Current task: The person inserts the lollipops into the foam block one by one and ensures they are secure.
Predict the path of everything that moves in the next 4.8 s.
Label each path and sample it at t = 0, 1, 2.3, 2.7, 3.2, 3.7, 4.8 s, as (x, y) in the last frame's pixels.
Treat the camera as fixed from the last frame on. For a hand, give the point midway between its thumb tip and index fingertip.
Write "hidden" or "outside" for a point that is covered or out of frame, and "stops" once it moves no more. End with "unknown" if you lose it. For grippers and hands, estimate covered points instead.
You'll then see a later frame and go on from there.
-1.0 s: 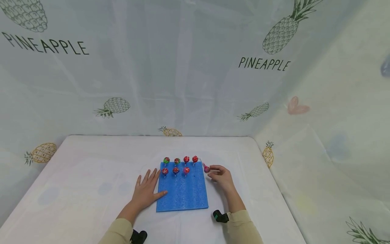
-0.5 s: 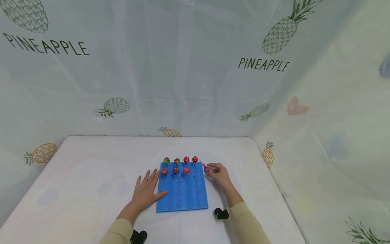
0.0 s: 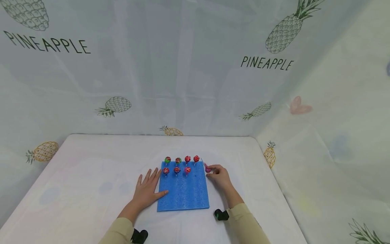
pink-wrapped lollipop: (208, 169) (209, 170) (206, 172) (207, 171) (207, 172) (207, 170) (199, 169)
right hand: (208, 173) (210, 175) (209, 174) (209, 173) (208, 173) (208, 172) (198, 169)

